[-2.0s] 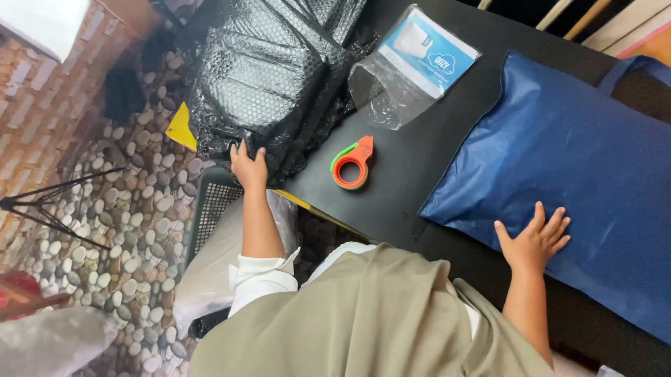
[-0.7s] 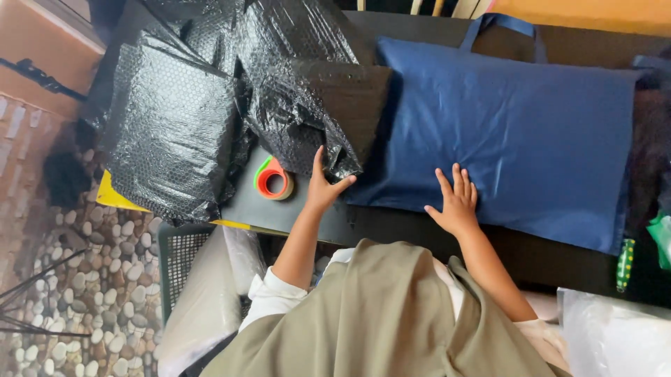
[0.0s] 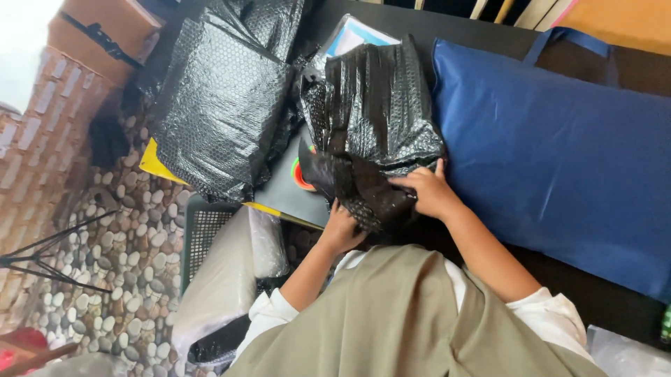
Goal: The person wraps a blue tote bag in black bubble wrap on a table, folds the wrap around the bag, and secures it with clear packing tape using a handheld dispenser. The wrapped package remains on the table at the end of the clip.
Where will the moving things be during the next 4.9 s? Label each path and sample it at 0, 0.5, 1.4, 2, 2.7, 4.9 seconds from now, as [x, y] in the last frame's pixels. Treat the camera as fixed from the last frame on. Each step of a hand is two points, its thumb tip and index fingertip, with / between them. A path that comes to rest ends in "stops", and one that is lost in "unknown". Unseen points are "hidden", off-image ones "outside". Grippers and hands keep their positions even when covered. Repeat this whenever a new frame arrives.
black bubble wrap sheet: [369, 131] [390, 147] [350, 115] [325, 119] [311, 118] [510, 171]
orange handheld tape dispenser: [301, 175] [306, 166] [277, 165] stops
left hand: [364, 232]/[366, 218] [297, 177]/[291, 166] [316, 178]/[316, 172] [217, 119]/[238, 133] [173, 162]/[152, 159] [551, 202]/[545, 182]
right hand: [417, 202]/[391, 181] [479, 212]/[423, 217] [326, 210]/[344, 183] [394, 175]/[379, 177] [404, 197]/[446, 171] unknown

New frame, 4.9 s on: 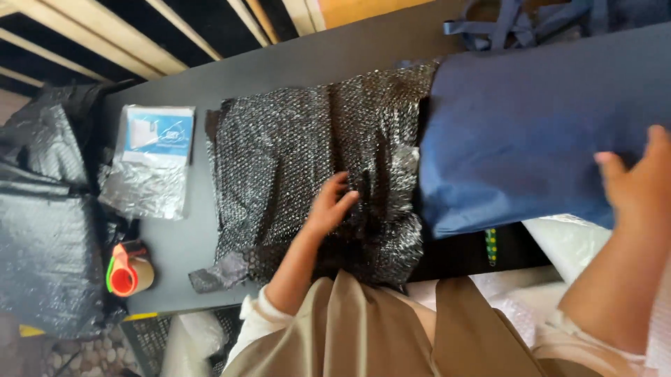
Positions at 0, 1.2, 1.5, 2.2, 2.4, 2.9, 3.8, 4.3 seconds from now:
black bubble wrap sheet: [315, 178] [156, 196] [160, 177] [185, 190] [186, 192] [165, 223] [205, 206] [201, 201]
blue tote bag: hidden [331, 249] [331, 249] [331, 249] [331, 249] [331, 249] [331, 249] [445, 177]
left hand: [351, 193]/[345, 174] outside [15, 256]/outside outside [13, 293]/[26, 292] outside [60, 286]/[43, 284] [315, 259]/[316, 236]

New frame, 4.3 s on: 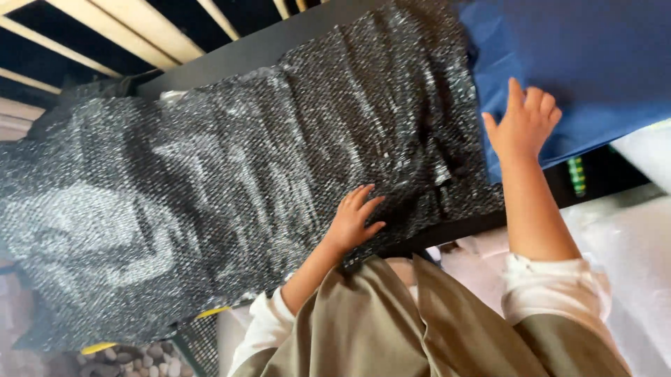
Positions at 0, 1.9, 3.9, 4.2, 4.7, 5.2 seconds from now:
blue tote bag: [577, 73] [442, 67] [457, 97] [448, 106] [377, 137] [349, 155]
left hand: [384, 224]/[383, 198] [331, 174]/[308, 152] [370, 169]/[325, 158] [355, 173]/[334, 164] [275, 203]/[260, 188] [248, 209]/[254, 208]
right hand: [491, 120]/[510, 88] [609, 127]/[621, 119] unknown

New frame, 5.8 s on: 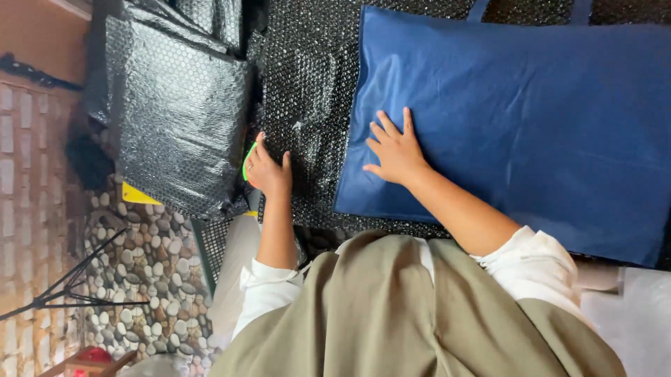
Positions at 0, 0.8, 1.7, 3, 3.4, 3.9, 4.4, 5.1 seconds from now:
black bubble wrap sheet: [304, 115] [307, 102] [307, 102] [389, 117] [404, 126] [407, 122] [406, 100] [430, 67]
blue tote bag: [514, 131] [514, 131] [501, 122] [564, 118] stops
left hand: [287, 156]/[259, 136] [318, 149]/[301, 135] [382, 139]/[364, 122] [429, 180]/[434, 154] [466, 183]/[464, 152] [461, 203]/[451, 147] [462, 205]/[451, 152] [462, 207]/[452, 155]
right hand: [364, 167]/[366, 142] [393, 145]/[389, 120] [640, 138]/[647, 140] [440, 109]/[425, 92] [451, 108]/[462, 102] [461, 132]/[472, 112] outside [431, 97]/[439, 50]

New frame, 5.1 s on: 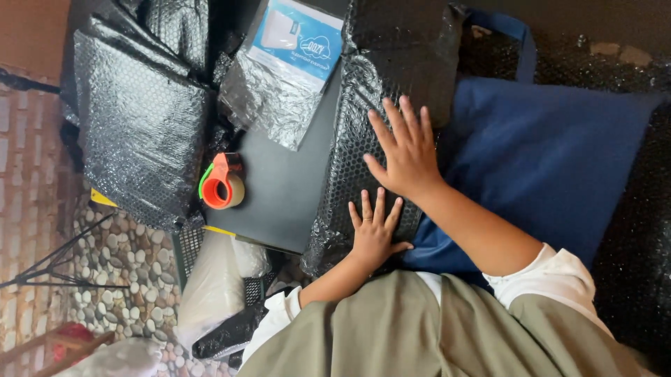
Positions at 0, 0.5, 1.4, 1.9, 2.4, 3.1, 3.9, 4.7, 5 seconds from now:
black bubble wrap sheet: [383, 115] [386, 135] [370, 132] [376, 125] [655, 233] [478, 170] [459, 187] [453, 195] [449, 189]
blue tote bag: [529, 173] [529, 173] [483, 170] [503, 178] [503, 178] hidden hidden hidden hidden
left hand: [408, 251]/[401, 200] [423, 245]/[431, 205] [412, 240]/[421, 193] [418, 234]/[418, 193] [424, 234]/[422, 192] [356, 173]/[359, 160] [346, 167]/[342, 160] [344, 184]/[354, 162] [339, 149]/[353, 146]
right hand: [371, 151]/[377, 110] [427, 171]/[447, 136] [577, 202]/[571, 208] outside outside [366, 242]/[357, 210] [322, 247]/[332, 215] [358, 149]/[363, 155] [344, 154]/[347, 156]

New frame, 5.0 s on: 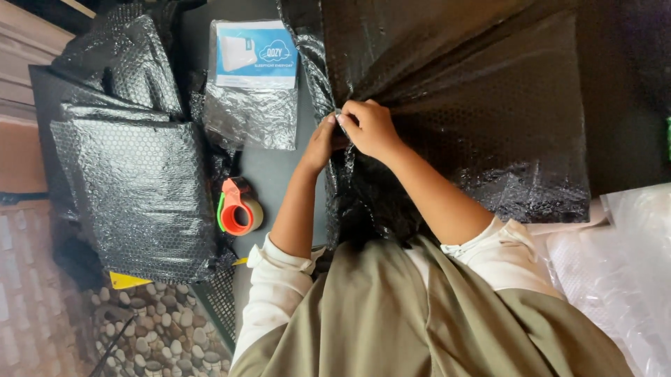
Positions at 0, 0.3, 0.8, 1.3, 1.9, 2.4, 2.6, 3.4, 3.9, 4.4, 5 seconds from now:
black bubble wrap sheet: [446, 110] [443, 111] [443, 117] [443, 119] [437, 112] [457, 69] [470, 63] [462, 65] [461, 68] [459, 73] [454, 82]
left hand: [334, 118]/[344, 115] [338, 114]/[339, 116] [336, 140]/[335, 120] [368, 158]/[348, 122] [371, 172]/[348, 129] [383, 142]/[364, 100] [390, 142]/[367, 96] [362, 108]/[360, 78] [350, 76]/[320, 45] [392, 128]/[364, 72] [390, 131]/[363, 75]
right hand: [341, 119]/[345, 120] [336, 120]/[339, 121] [347, 148]/[335, 122] [345, 156]/[339, 136] [567, 109]/[568, 111] [566, 45]/outside [408, 85]/[405, 47] [376, 89]/[370, 77] [364, 119]/[366, 79] [370, 140]/[368, 76] [410, 164]/[418, 116]

